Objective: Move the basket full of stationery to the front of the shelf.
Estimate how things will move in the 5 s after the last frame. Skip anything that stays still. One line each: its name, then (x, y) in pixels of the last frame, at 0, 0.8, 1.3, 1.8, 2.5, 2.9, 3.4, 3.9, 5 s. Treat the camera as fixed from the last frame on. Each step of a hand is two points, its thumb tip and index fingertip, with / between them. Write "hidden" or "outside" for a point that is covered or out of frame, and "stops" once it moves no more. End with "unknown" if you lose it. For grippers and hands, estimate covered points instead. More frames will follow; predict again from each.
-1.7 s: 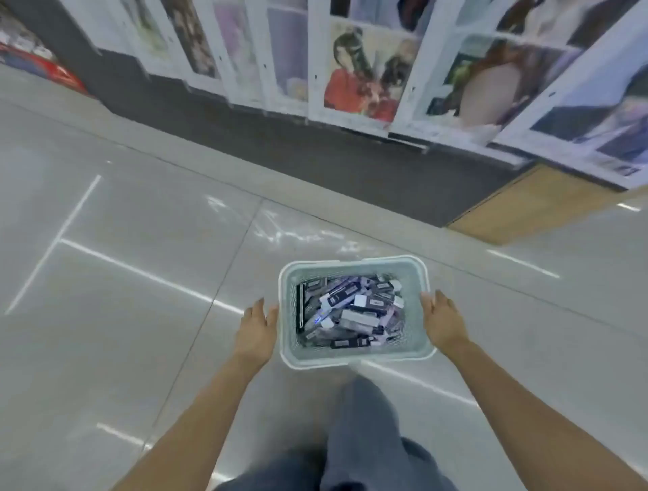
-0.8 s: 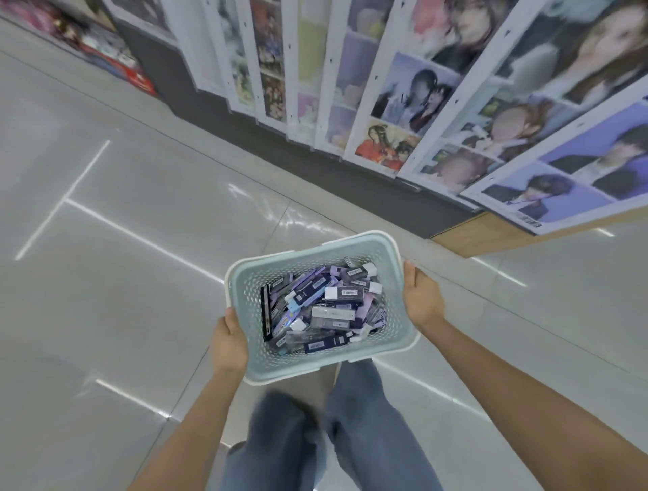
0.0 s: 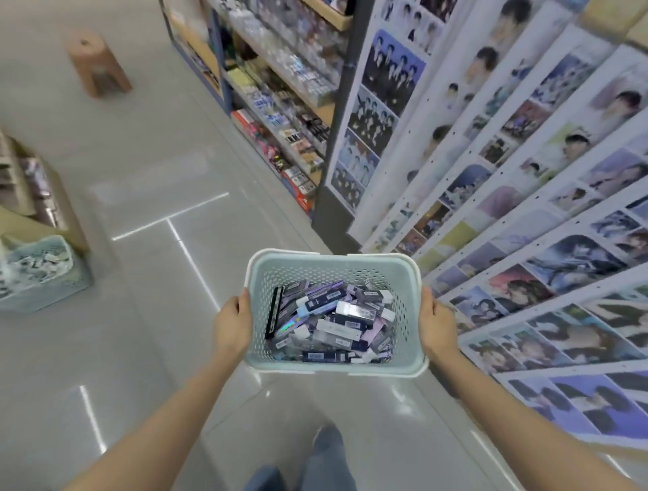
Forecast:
pale green plastic basket: (335, 314) (274, 139) (221, 65) (188, 18) outside outside outside outside outside
left hand: (241, 288)/(250, 307) (196, 130)/(205, 153) (157, 52)/(169, 73) (130, 5)/(139, 25) outside outside outside outside outside
right hand: (426, 284)/(410, 313) (332, 100)/(334, 128) (273, 35)/(273, 60) outside/(232, 9) outside outside outside outside outside

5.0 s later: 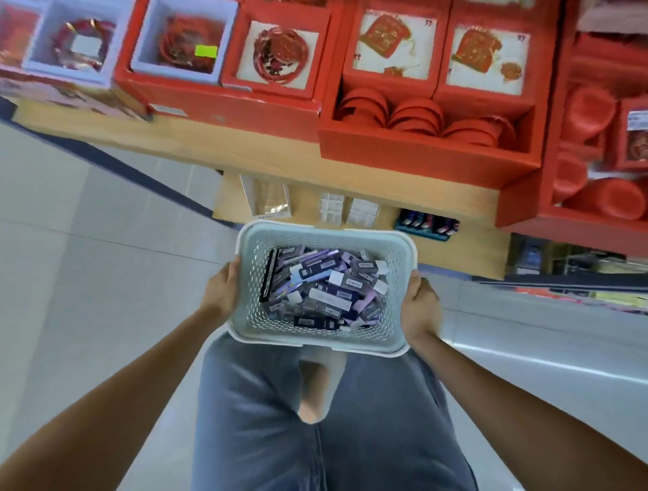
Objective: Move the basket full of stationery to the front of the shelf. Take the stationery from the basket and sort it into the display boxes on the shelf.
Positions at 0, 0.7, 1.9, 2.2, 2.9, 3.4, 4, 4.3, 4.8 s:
light grey lead case: (330, 300) (330, 300) (330, 300) (330, 300) (330, 300) (330, 300) (330, 300) (319, 294) (315, 282)
navy lead case: (318, 268) (318, 268) (318, 268) (318, 268) (320, 279) (312, 275) (297, 279) (287, 272) (284, 273)
dark lead case with white cap: (347, 282) (347, 282) (347, 282) (347, 282) (334, 294) (332, 292) (311, 280) (300, 273) (297, 274)
left hand: (235, 255)/(241, 264) (263, 257)/(264, 263) (277, 270)/(272, 270) (298, 280)/(299, 274) (315, 282)/(313, 268) (313, 284)/(313, 283) (302, 289)/(306, 287) (293, 281)/(296, 279) (291, 281)/(293, 278)
right hand: (417, 272)/(406, 290) (375, 280)/(369, 292) (362, 292)/(370, 293) (337, 301)/(341, 289) (329, 297)/(335, 290) (325, 297)/(331, 291) (321, 287)/(320, 281) (317, 300)/(323, 287) (315, 286)/(313, 291)

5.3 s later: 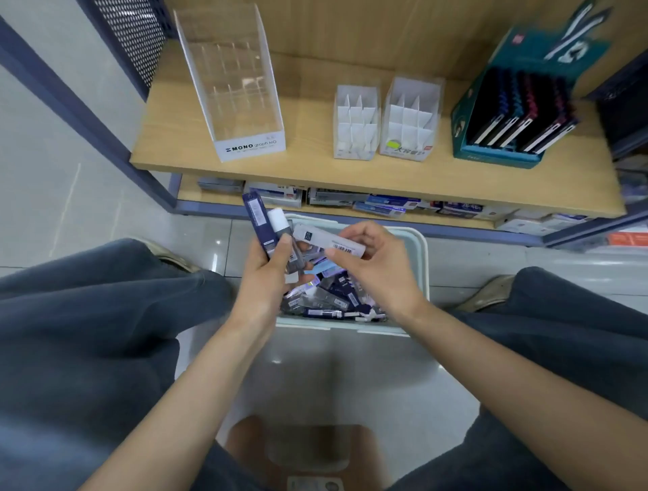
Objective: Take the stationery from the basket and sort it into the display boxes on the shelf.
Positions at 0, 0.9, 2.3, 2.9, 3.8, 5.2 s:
light grey lead case: (329, 240) (189, 11) (187, 15) (195, 17) (214, 28) (214, 28)
navy lead case: (260, 223) (97, 89) (107, 71) (120, 66) (192, 78) (316, 87)
dark lead case with white cap: (285, 236) (131, 110) (142, 92) (154, 87) (216, 103) (397, 93)
dark lead case with white cap: (291, 271) hidden hidden hidden hidden (324, 118)
left hand: (286, 232)/(294, 225) (124, 106)/(125, 97) (135, 85)/(131, 70) (148, 82)/(145, 69) (209, 96)/(213, 79) (323, 105)/(328, 97)
right hand: (325, 250)/(337, 241) outside (190, 7)/outside (200, 17)/(206, 8) (206, 93)/(204, 84) (405, 86)/(410, 77)

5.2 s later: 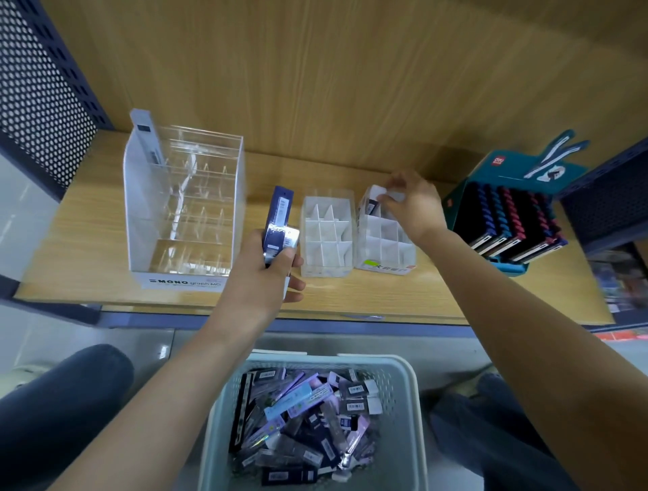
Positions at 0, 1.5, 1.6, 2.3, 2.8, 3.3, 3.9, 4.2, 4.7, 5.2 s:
navy lead case: (276, 223) (303, 209) (283, 202) (306, 224) (354, 281) (404, 326) (259, 184) (232, 151) (202, 137) (194, 156)
dark lead case with white cap: (289, 253) (372, 251) (392, 213) (372, 211) (371, 217) stops
left hand: (286, 242)/(292, 231) (295, 221)/(314, 218) (285, 214)/(297, 210) (299, 237)/(311, 236) (364, 277)/(360, 274) (419, 323)/(419, 323) (134, 168)/(118, 143) (124, 158)/(130, 140) (125, 164)/(131, 144) (121, 165)/(127, 140)
right hand: (381, 195)/(386, 187) (369, 247)/(374, 238) (397, 205)/(397, 205) (378, 209)/(384, 190) (368, 295)/(365, 269) (406, 327)/(410, 301) (270, 194)/(266, 178) (220, 158)/(219, 166) (197, 123)/(194, 120) (182, 140)/(180, 137)

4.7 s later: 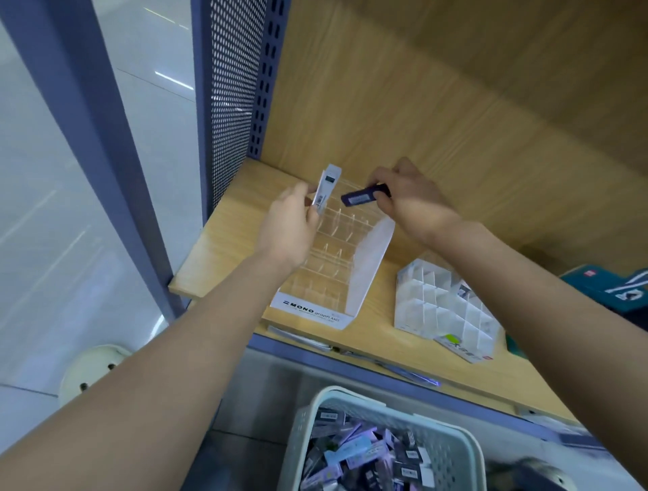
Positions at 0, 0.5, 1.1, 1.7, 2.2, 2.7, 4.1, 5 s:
navy lead case: (366, 195) (354, 208) (351, 197) stops
clear grey lead case: hidden hidden hidden hidden hidden (400, 478) outside (431, 273)
navy lead case: hidden hidden hidden hidden hidden hidden (424, 466) (393, 339)
light blue lead case: (348, 448) (348, 448) (348, 448) (348, 448) (348, 448) hidden (409, 443) (374, 325)
purple lead case: (367, 456) (367, 456) (367, 456) (367, 456) (367, 456) (367, 453) (429, 428) (389, 311)
left hand: (309, 204)/(313, 188) (309, 204)/(313, 185) (311, 213)/(310, 182) (375, 448)/(382, 428) (369, 455)/(364, 416) (356, 452)/(351, 432) (418, 436)/(429, 461) (382, 321)/(400, 337)
right hand: (376, 188)/(367, 182) (358, 197)/(352, 192) (367, 194)/(378, 153) (398, 465)/(392, 437) outside/(377, 460) (396, 489)/(390, 459) (462, 447)/(456, 438) (442, 261)/(436, 256)

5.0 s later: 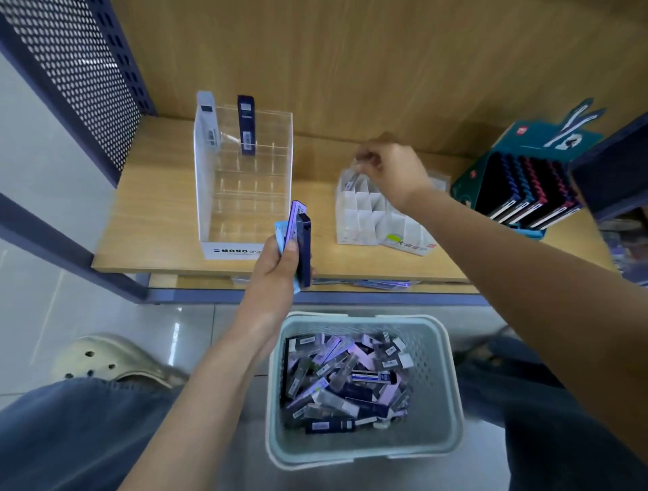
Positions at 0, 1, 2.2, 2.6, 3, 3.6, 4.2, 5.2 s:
navy lead case: (247, 125) (247, 125) (247, 125) (247, 125) (247, 125) (247, 125) (240, 107) (223, 114)
navy lead case: (304, 250) (307, 261) (258, 118) (246, 128) (242, 128) (219, 126) (245, 125) (224, 124)
light blue lead case: (282, 243) (281, 250) (89, 160) (90, 163) (134, 176) (161, 218) (155, 192) (189, 194)
purple lead case: (294, 225) (295, 234) (103, 140) (102, 146) (150, 163) (201, 214) (193, 181) (223, 188)
left hand: (290, 237)/(309, 246) (295, 244)/(313, 240) (47, 146)/(83, 137) (61, 147)/(69, 145) (112, 166)/(128, 159) (166, 214)/(170, 219) (148, 181)/(159, 185) (202, 192)/(196, 193)
right hand: (363, 164)/(357, 160) (312, 217)/(310, 237) (269, 107)/(266, 102) (258, 117)/(247, 98) (248, 112)/(250, 83) (242, 145)/(236, 137) (230, 85)/(228, 81) (234, 113)/(240, 153)

